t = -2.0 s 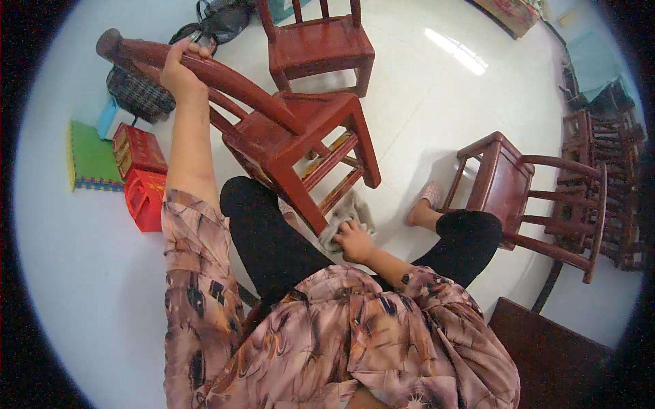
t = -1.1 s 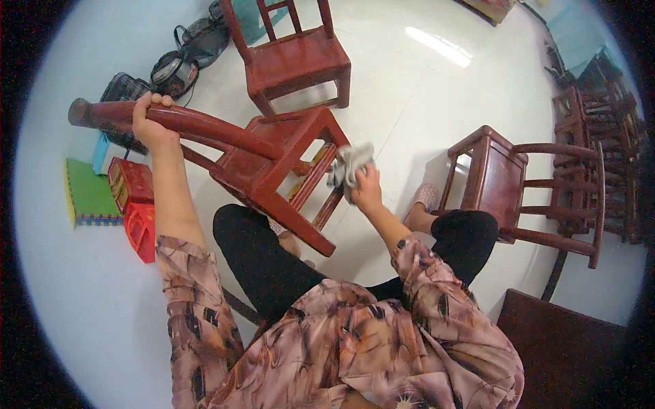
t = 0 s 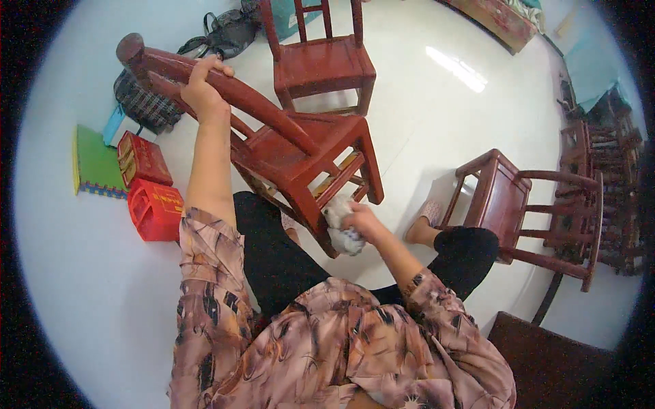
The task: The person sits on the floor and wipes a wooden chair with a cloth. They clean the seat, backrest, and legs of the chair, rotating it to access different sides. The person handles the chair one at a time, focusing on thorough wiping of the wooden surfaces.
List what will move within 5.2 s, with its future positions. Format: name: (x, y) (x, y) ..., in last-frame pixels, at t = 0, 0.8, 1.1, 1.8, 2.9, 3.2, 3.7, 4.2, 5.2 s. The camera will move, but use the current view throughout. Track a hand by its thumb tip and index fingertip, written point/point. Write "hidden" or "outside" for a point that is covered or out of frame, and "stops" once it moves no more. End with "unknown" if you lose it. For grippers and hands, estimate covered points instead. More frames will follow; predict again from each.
red wooden chair: (290, 143) (283, 164) (304, 165) (450, 194) (328, 159) (325, 163) (323, 152) (317, 152) (315, 153)
grey cleaning cloth: (343, 225) (342, 225) (377, 226) (412, 201) (350, 181) (338, 170) (308, 174) (336, 157) (314, 180)
left hand: (211, 57)/(204, 62) (240, 68)/(230, 70) (276, 77)/(266, 71) (413, 205)/(426, 167) (248, 117)/(245, 120) (241, 118)/(237, 119) (244, 117)/(240, 117) stops
right hand: (343, 221)/(338, 213) (343, 226)/(338, 207) (403, 220)/(396, 206) (432, 208)/(428, 210) (368, 173)/(379, 147) (349, 179)/(350, 158) (313, 180)/(309, 169) (336, 164)/(341, 156) (308, 185)/(305, 171)

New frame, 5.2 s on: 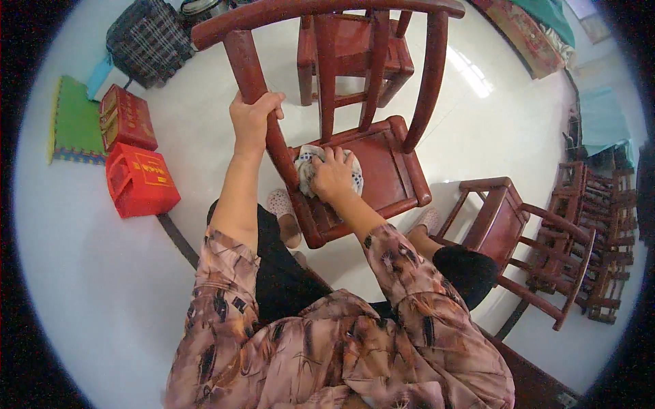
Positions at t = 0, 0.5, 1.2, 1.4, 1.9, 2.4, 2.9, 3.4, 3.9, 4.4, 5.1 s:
grey cleaning cloth: (325, 170) (343, 206) (378, 164) (364, 191) (387, 146) (343, 205) (314, 159) (337, 217) (322, 163) (330, 162) (336, 173)
right hand: (319, 174)/(317, 158) (360, 212)/(352, 196) (385, 185)/(392, 170) (366, 202)/(375, 187) (385, 165)/(386, 148) (342, 227)/(338, 211) (295, 172)/(293, 157) (334, 237)/(333, 227) (314, 177)/(310, 159) (313, 179)/(304, 164) (319, 175)/(311, 159)

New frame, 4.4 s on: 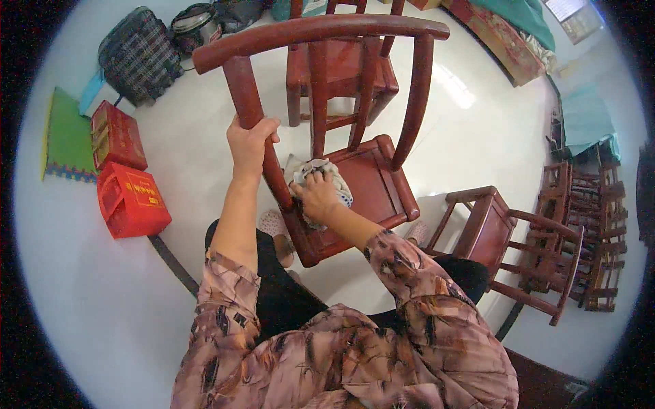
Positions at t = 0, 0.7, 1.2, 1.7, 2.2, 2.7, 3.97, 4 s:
red wooden chair: (338, 166) (336, 172) (336, 168) (338, 174) (341, 172) (340, 176) (355, 159) (358, 161)
grey cleaning cloth: (321, 182) (328, 192) (356, 191) (368, 174) (382, 237) (355, 223) (329, 255) (328, 256)
right hand: (305, 199)/(296, 185) (311, 195)/(303, 179) (349, 181)/(347, 170) (358, 187)/(364, 168) (383, 227)/(384, 210) (344, 238)/(352, 223) (324, 250)/(321, 231) (323, 248)/(320, 228)

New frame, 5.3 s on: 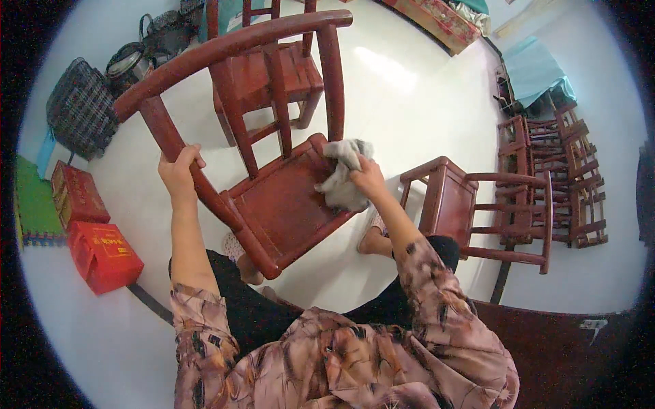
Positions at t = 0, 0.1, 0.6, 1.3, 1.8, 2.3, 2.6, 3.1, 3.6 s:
red wooden chair: (276, 179) (277, 179) (273, 180) (268, 177) (268, 182) (262, 183) (262, 182) (264, 182) (256, 193)
grey cleaning cloth: (345, 175) (339, 177) (340, 212) (317, 159) (316, 201) (272, 236) (265, 192) (293, 236) (358, 264)
left hand: (193, 144)/(187, 146) (195, 142)/(189, 145) (198, 142)/(193, 143) (199, 144)/(192, 145) (200, 142)/(193, 143) (202, 143)/(196, 144) (205, 141)/(198, 143) (206, 141)/(201, 142) (195, 150)/(190, 148)
right hand: (352, 173)/(351, 154) (344, 178)/(348, 159) (338, 231)/(344, 211) (297, 174)/(299, 160) (312, 233)/(316, 212) (284, 234)/(274, 211) (255, 220)/(249, 207) (292, 267)/(289, 259) (368, 252)/(365, 245)

